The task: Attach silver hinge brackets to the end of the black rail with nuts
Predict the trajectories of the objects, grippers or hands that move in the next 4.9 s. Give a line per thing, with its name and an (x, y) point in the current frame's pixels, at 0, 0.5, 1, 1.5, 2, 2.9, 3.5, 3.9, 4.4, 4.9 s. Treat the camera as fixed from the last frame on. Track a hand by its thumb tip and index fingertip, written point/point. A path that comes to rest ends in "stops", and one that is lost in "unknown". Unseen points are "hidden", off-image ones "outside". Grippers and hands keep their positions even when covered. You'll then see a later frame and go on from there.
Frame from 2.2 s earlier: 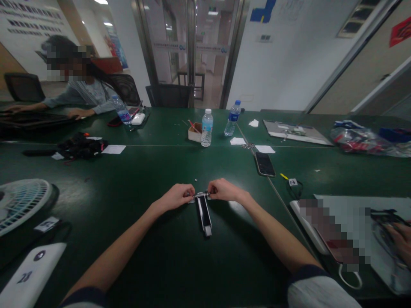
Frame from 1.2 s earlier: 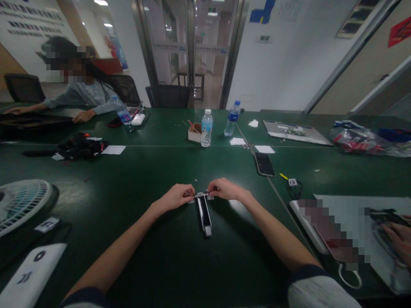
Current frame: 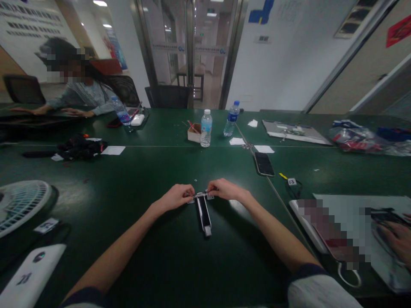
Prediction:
left hand: (193, 198)/(194, 197) (193, 198)/(194, 197) (194, 198)/(194, 197) (193, 199)/(194, 197) (193, 199)/(194, 197) (193, 198)/(194, 197) (194, 199)/(194, 197) (193, 198)/(194, 197) (195, 188)/(195, 187) (189, 186)/(188, 186)

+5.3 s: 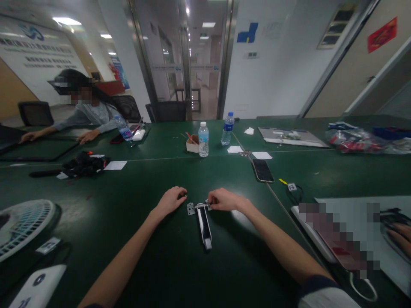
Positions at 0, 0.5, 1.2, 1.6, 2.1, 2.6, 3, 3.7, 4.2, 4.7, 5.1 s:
left hand: (186, 197)/(187, 195) (185, 204)/(184, 205) (191, 210)/(192, 207) (192, 210)/(192, 208) (191, 213)/(190, 213) (192, 211)/(192, 210) stops

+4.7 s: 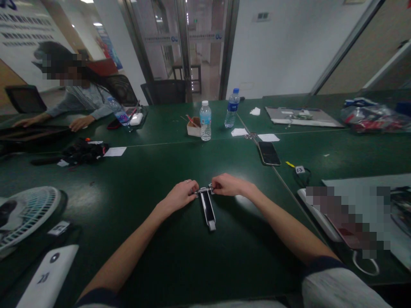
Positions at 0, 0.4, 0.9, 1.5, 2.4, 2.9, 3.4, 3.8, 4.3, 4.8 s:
black rail with silver edges: (208, 209) (207, 209) (208, 209) (207, 208) (207, 208) (206, 208) (205, 208) (206, 211) (211, 188) (232, 148)
silver hinge bracket: (196, 194) (196, 195) (196, 195) (196, 195) (196, 195) (195, 194) (195, 194) (193, 193) (196, 194) (222, 146)
silver hinge bracket: (213, 190) (212, 191) (212, 191) (213, 190) (213, 191) (213, 190) (213, 191) (212, 188) (201, 177) (234, 142)
left hand: (196, 195)/(197, 192) (196, 195)/(197, 192) (196, 194)/(198, 191) (197, 194)/(199, 192) (197, 193)/(199, 192) (196, 193)/(199, 192) (196, 193)/(199, 192) (192, 189)/(194, 187) (182, 181)/(185, 179) (183, 182)/(184, 183)
right hand: (215, 192)/(215, 191) (215, 192)/(215, 191) (215, 192)/(215, 191) (215, 192)/(215, 191) (216, 191)/(215, 190) (215, 192)/(215, 190) (215, 191)/(215, 190) (197, 202)/(205, 189) (213, 195)/(208, 181) (231, 151)/(234, 147)

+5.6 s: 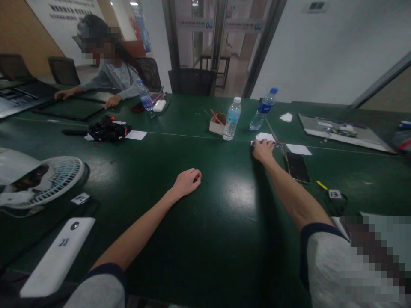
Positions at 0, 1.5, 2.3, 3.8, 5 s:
right hand: (257, 149)/(257, 143) (256, 149)/(255, 145) (257, 150)/(255, 145) (255, 148)/(271, 144) (256, 148)/(270, 145)

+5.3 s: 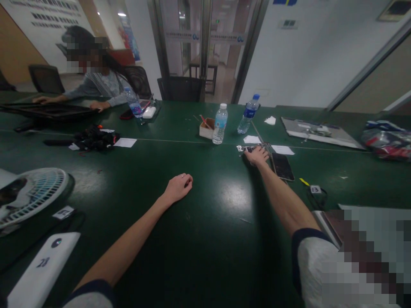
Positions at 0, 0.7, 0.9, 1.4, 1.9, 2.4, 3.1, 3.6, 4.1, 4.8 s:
right hand: (245, 151)/(257, 149) (254, 154)/(253, 157) (258, 159)/(254, 158) (256, 158)/(257, 159) (243, 153)/(242, 152) (236, 153)/(234, 153) (239, 150)/(243, 147) (252, 157)/(257, 153) (251, 158)/(256, 154) (247, 158)/(251, 154)

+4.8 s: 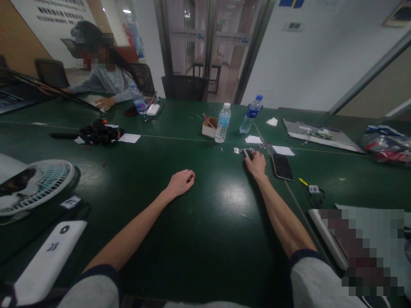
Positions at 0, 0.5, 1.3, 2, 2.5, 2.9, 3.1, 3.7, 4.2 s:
black rail with silver edges: (250, 156) (249, 155) (251, 157) (250, 158) (218, 192) (219, 193) (218, 192) (219, 202) (220, 207)
silver hinge bracket: (236, 151) (235, 150) (234, 150) (234, 150) (234, 150) (234, 150) (234, 150) (225, 147) (219, 163)
left hand: (193, 179)/(193, 179) (193, 179)/(193, 179) (193, 179)/(193, 179) (193, 179)/(193, 179) (209, 189)/(212, 177) (220, 207)/(226, 192) (220, 207)/(226, 191) (219, 201)/(224, 189) (220, 207)/(228, 194)
right hand: (247, 157)/(252, 153) (246, 157)/(250, 153) (254, 154)/(252, 156) (250, 161)/(249, 154) (235, 174)/(235, 171) (255, 155)/(261, 154) (254, 156)/(258, 154) (224, 151)/(228, 144) (216, 165)/(212, 161)

